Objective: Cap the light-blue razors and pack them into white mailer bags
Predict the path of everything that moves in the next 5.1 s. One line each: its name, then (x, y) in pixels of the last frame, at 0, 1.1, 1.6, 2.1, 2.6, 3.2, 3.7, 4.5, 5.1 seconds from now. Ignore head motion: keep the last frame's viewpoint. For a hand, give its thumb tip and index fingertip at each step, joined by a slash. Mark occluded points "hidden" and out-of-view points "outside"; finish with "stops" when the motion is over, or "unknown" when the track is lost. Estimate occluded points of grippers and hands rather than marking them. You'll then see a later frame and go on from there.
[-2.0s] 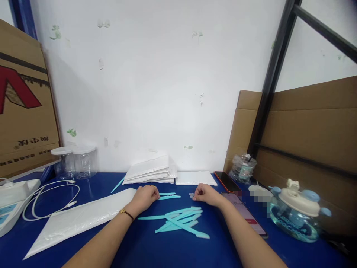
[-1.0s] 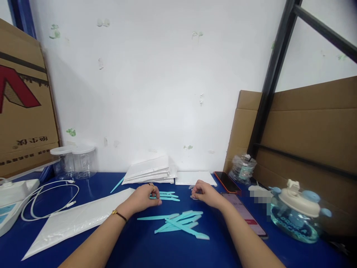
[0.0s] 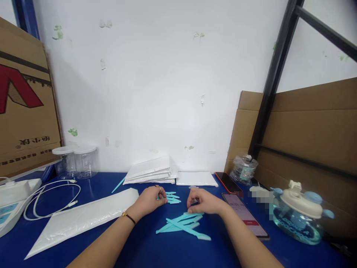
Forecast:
light-blue razor: (190, 230) (190, 230) (190, 230) (190, 230) (190, 230) (190, 230) (181, 227) (167, 195) hidden
left hand: (166, 201)/(165, 199) (175, 207)/(173, 208) (160, 197)/(161, 196) (176, 206)/(173, 208) (164, 199)/(164, 194) (166, 198)/(164, 201) (177, 214)/(176, 212) (170, 195)/(170, 199) (167, 193)/(168, 197)
right hand: (189, 211)/(189, 206) (191, 211)/(192, 208) (198, 208)/(197, 200) (192, 212)/(193, 209) (195, 224)/(194, 216) (195, 200)/(196, 199) (199, 238)/(198, 230) (192, 195)/(193, 193) (192, 185)/(193, 191)

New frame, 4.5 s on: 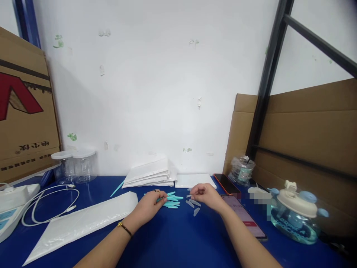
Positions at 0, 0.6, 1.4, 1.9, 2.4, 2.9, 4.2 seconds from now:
light-blue razor: hidden (165, 198) (172, 221) (172, 232) stops
light-blue razor: hidden hidden hidden hidden (165, 202) (171, 214) (168, 222)
left hand: (168, 197)/(168, 202) (166, 196)/(166, 200) (174, 220)/(173, 222) (157, 206)/(156, 207) (160, 205)/(161, 207) (167, 215)/(165, 214) (159, 197)/(159, 202)
right hand: (190, 198)/(192, 195) (190, 187)/(191, 193) (188, 203)/(190, 205) (196, 210)/(193, 211) (191, 202)/(188, 203) (188, 207)/(186, 210) (175, 221)/(167, 221)

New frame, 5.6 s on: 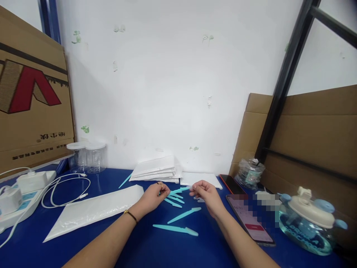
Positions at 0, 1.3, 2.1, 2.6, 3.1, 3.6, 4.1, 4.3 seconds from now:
light-blue razor: (174, 192) (181, 216) (181, 216) hidden hidden hidden hidden hidden
light-blue razor: hidden (171, 197) (178, 207) (171, 218) stops
left hand: (170, 190)/(169, 196) (167, 196)/(165, 200) (172, 205)/(171, 211) (173, 207)/(176, 207) (167, 198)/(167, 199) (168, 200)/(168, 203) (168, 197)/(168, 199) (170, 198)/(169, 199)
right hand: (194, 184)/(194, 188) (192, 198)/(191, 200) (188, 204)/(188, 207) (200, 201)/(195, 201) (203, 200)/(202, 202) (192, 199)/(192, 198) (190, 196)/(192, 195) (188, 198)/(190, 196)

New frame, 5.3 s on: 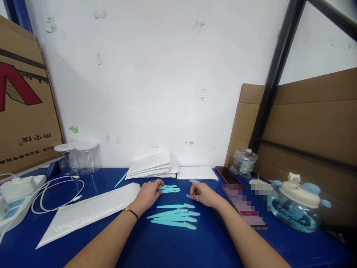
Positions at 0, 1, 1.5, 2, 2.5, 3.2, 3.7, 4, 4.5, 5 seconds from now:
light-blue razor: (165, 190) (170, 191) (172, 202) (172, 202) (172, 202) (172, 202) (172, 202) (172, 202) hidden hidden
light-blue razor: hidden hidden hidden (167, 195) (173, 198) (174, 198) (174, 198) (174, 198) hidden hidden
clear razor cap: hidden hidden (193, 181) (192, 192) (184, 198) (185, 198) hidden hidden hidden hidden
left hand: (161, 192)/(163, 188) (163, 192)/(165, 193) (165, 194)/(166, 192) (162, 194)/(162, 196) (169, 197)/(168, 199) (162, 191)/(164, 191) (165, 193)/(164, 195) (165, 194)/(164, 197) (165, 195)/(164, 197) (161, 189)/(164, 186)
right hand: (193, 198)/(192, 196) (188, 193)/(188, 194) (196, 187)/(194, 187) (194, 193)/(194, 193) (184, 200)/(184, 199) (199, 186)/(195, 187) (187, 196)/(186, 195) (187, 197)/(187, 196) (183, 198)/(183, 198) (197, 184)/(192, 180)

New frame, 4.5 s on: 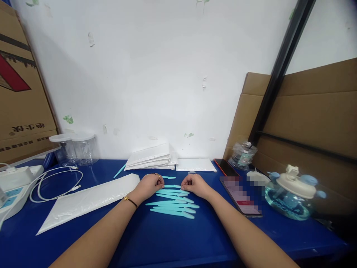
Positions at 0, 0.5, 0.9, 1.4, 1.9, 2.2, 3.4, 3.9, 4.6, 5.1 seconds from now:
bunch of light-blue razors: hidden (173, 202) (173, 202) (173, 202) (173, 201) (175, 212) (172, 218) (176, 205) (181, 206) (196, 206)
clear razor cap: (192, 173) (191, 172) (184, 180) (180, 183) hidden hidden hidden hidden hidden hidden
left hand: (163, 185)/(163, 188) (159, 180)/(163, 177) (158, 181)/(163, 182) (160, 181)/(164, 183) (169, 196)/(169, 179) (169, 223)/(173, 211) (186, 199)/(184, 209) (186, 203)/(185, 190) (195, 205)/(194, 207) (203, 201)/(205, 179)
right hand: (181, 189)/(181, 188) (195, 175)/(190, 171) (189, 180)/(185, 181) (183, 183)/(180, 183) (176, 197)/(175, 181) (184, 220)/(178, 212) (152, 189)/(156, 196) (181, 234)/(179, 189) (177, 223)/(170, 215) (175, 210)/(173, 207)

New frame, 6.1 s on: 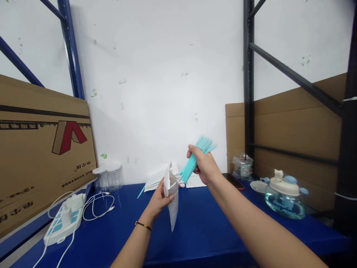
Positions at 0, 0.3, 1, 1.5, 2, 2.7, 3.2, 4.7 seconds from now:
white bubble mailer bag: (172, 197) (178, 198) (180, 206) (180, 206) (182, 195) (205, 163) (202, 179) (202, 179)
white bubble mailer bag: (156, 177) (156, 177) (156, 177) (156, 177) (156, 177) (156, 177) (156, 177) (176, 181)
bunch of light-blue razors: (195, 159) (187, 160) (182, 169) hidden hidden hidden hidden hidden
left hand: (175, 195)/(173, 177) (181, 198)/(179, 178) (189, 215)/(185, 193) (183, 211)/(184, 190) (182, 204)/(183, 197) (174, 185)/(183, 193) (169, 185)/(175, 190) (171, 166)/(164, 163)
right hand: (191, 146)/(191, 157) (181, 152)/(181, 162) (172, 170)/(176, 173) (181, 163)/(179, 164) (182, 165)/(181, 166) (214, 160)/(214, 160) (196, 167)/(197, 167) (198, 192)/(198, 187)

